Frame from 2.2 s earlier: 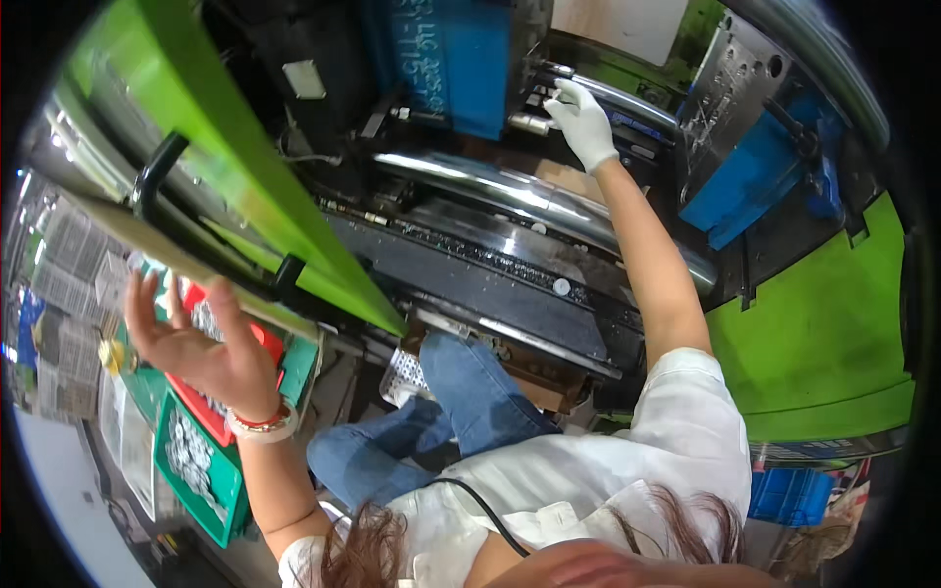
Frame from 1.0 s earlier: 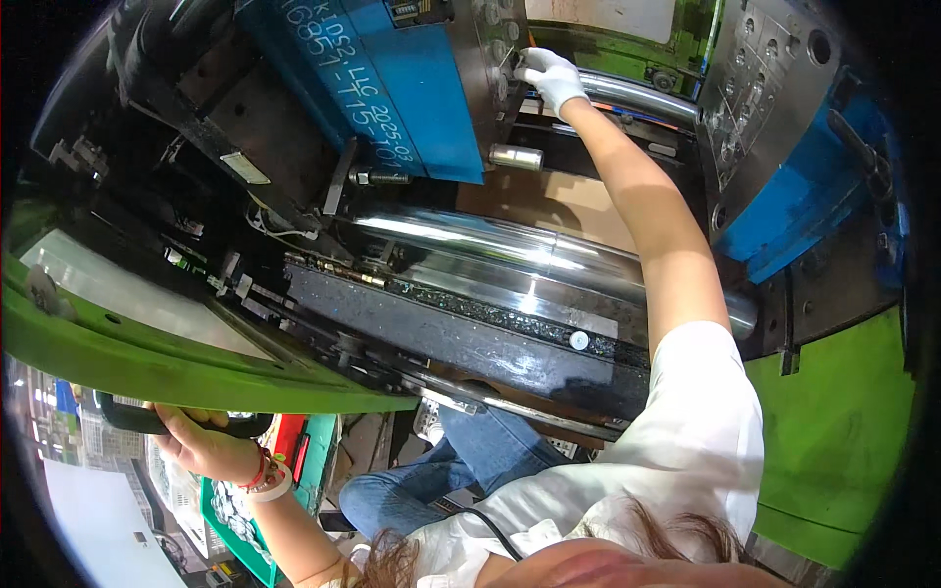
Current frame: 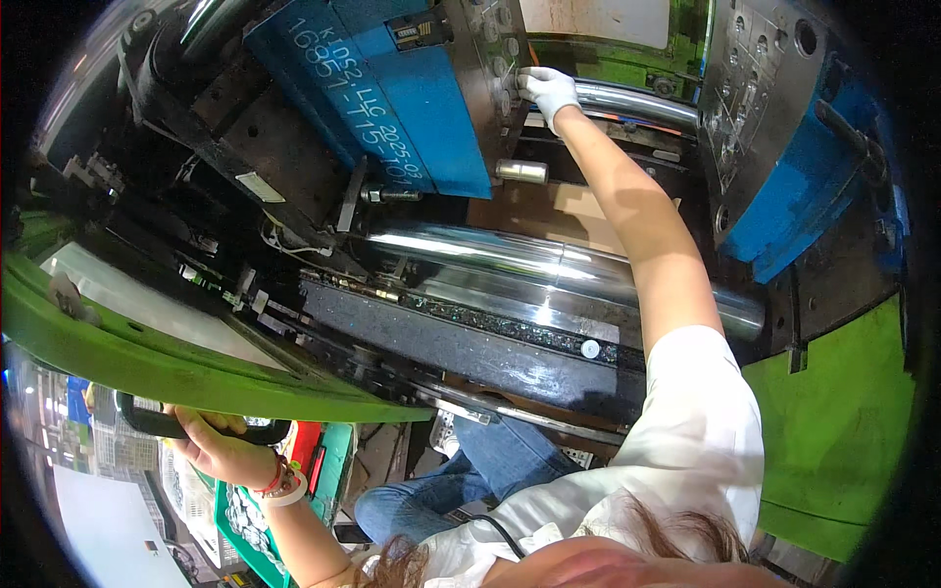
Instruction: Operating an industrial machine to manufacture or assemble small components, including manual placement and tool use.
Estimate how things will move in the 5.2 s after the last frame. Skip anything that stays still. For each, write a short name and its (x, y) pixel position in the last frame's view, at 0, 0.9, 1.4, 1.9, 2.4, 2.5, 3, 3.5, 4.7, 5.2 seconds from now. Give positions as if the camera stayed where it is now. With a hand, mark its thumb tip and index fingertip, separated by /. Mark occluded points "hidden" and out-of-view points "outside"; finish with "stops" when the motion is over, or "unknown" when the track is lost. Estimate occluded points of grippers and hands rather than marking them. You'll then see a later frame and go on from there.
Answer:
left hand: (183, 411)/(185, 392) (180, 410)/(186, 396) (182, 408)/(191, 403) (182, 406)/(185, 398) (183, 407)/(190, 399) (182, 408)/(189, 399) (183, 408)/(185, 395) (179, 409)/(183, 397) (189, 389)/(194, 377) (181, 345)/(175, 339)
right hand: (517, 78)/(517, 70) (518, 79)/(517, 73) (518, 84)/(520, 78) (518, 79)/(518, 76) (518, 82)/(519, 74) (517, 83)/(519, 74) (522, 80)/(519, 77) (521, 81)/(518, 77) (559, 87)/(555, 76) (664, 535)/(663, 528)

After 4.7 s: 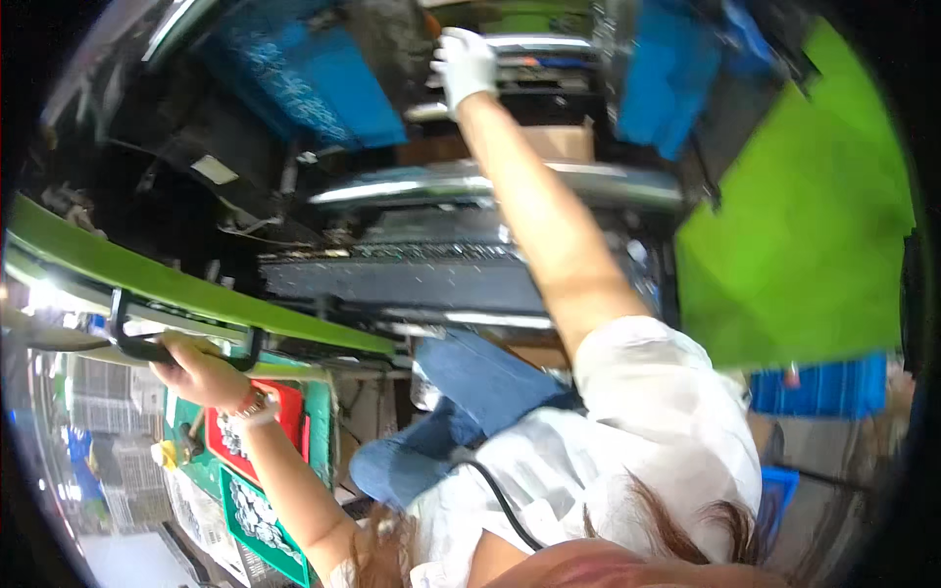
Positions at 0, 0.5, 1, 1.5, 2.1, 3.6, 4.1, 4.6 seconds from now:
blue and yellow mallet: hidden (706, 427) (706, 427) (702, 423) (712, 424) (469, 15) (407, 31) (405, 28)
left hand: (171, 338)/(176, 330) (162, 307)/(156, 309) (144, 296)/(143, 302) (145, 304)/(142, 312) (155, 309)/(155, 314) (188, 337)/(178, 332) (179, 339)/(174, 332) (178, 338)/(177, 333)
right hand: (446, 38)/(443, 31) (656, 436)/(653, 430) (682, 442)/(693, 447) (678, 420)/(673, 423) (696, 422)/(695, 425) (450, 31)/(425, 58) (403, 43)/(397, 79) (400, 45)/(400, 78)

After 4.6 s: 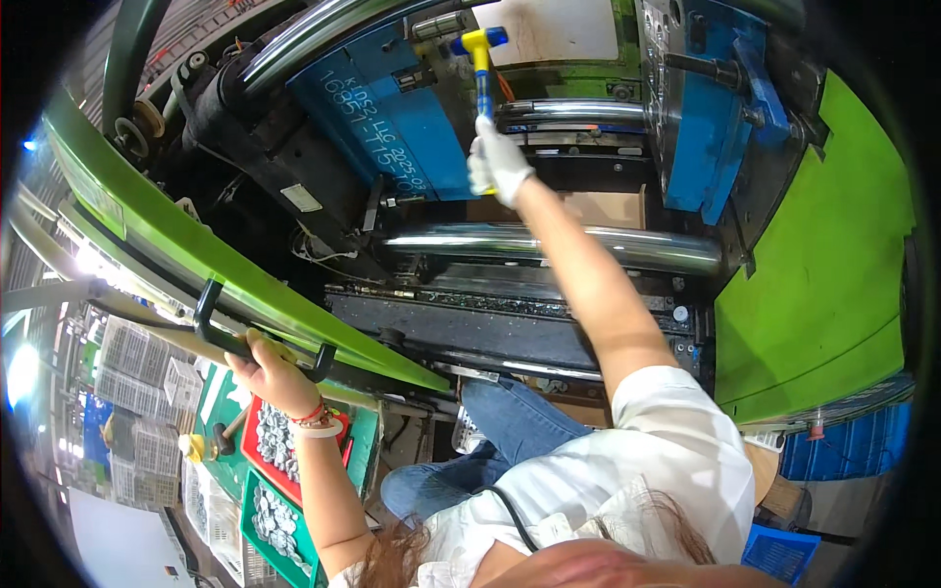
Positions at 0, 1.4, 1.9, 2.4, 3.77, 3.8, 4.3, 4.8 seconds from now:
blue and yellow mallet: (484, 96) (541, 66) (495, 77) (492, 75) (537, 110) (496, 124) (482, 122) (498, 99)
right hand: (480, 111)/(478, 141) (526, 69)/(506, 97) (497, 76)/(486, 108) (495, 79)/(487, 104) (515, 124)/(501, 157) (495, 127)/(485, 161) (476, 133)/(471, 167) (496, 103)/(493, 133)

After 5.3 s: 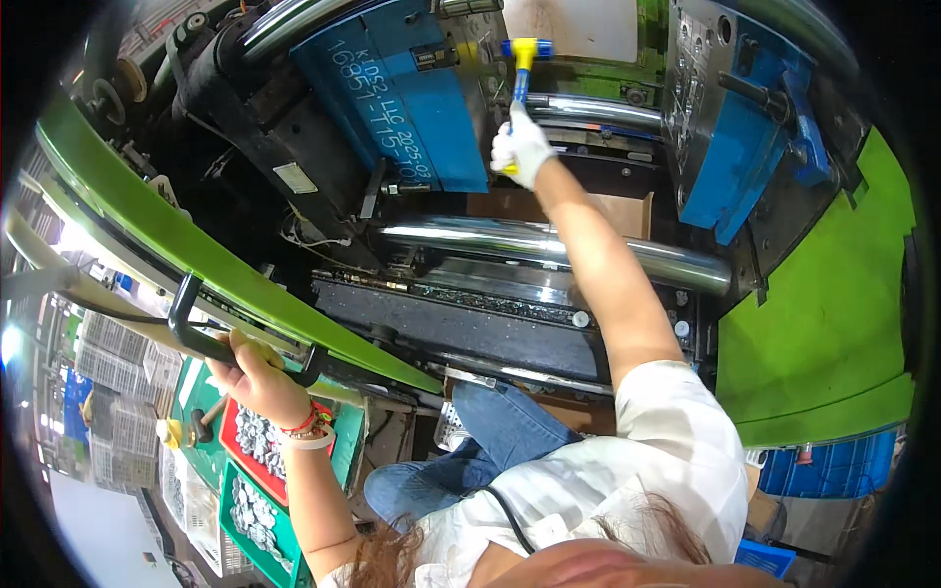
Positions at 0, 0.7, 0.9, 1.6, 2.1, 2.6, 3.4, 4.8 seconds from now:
blue and yellow mallet: (520, 93) (584, 83) (520, 88) (552, 131) (556, 129) (576, 131) (532, 110) (593, 106)
right hand: (514, 102)/(510, 132) (579, 92)/(562, 116) (513, 99)/(509, 129) (555, 135)/(540, 166) (553, 143)/(540, 172) (570, 145)/(551, 174) (531, 107)/(520, 137) (589, 102)/(561, 121)

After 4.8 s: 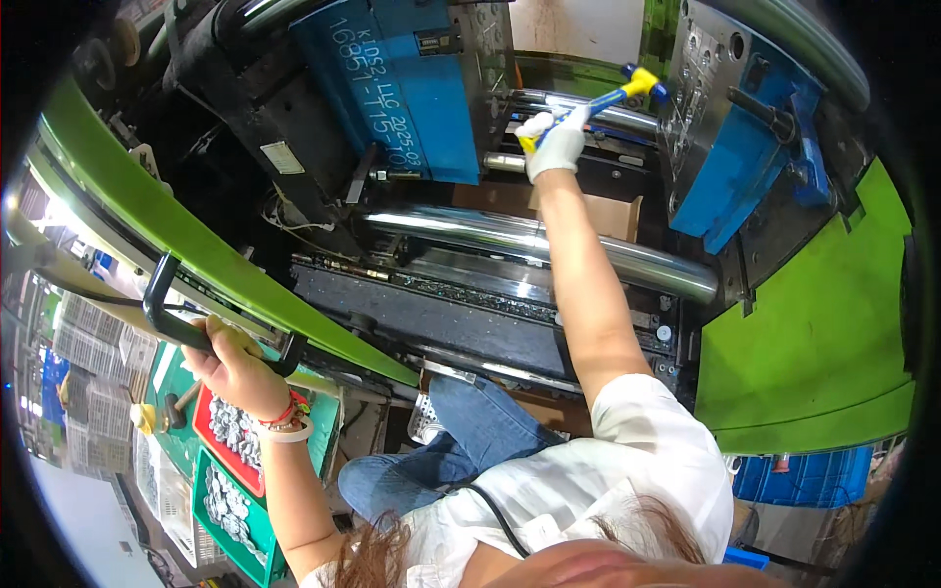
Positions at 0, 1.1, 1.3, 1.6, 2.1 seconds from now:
blue and yellow mallet: (594, 106) (517, 153) (571, 143) (533, 121) (622, 233)
right hand: (590, 102)/(560, 119) (531, 146)/(509, 174) (570, 142)/(548, 164) (535, 116)/(524, 141) (592, 273)/(586, 289)

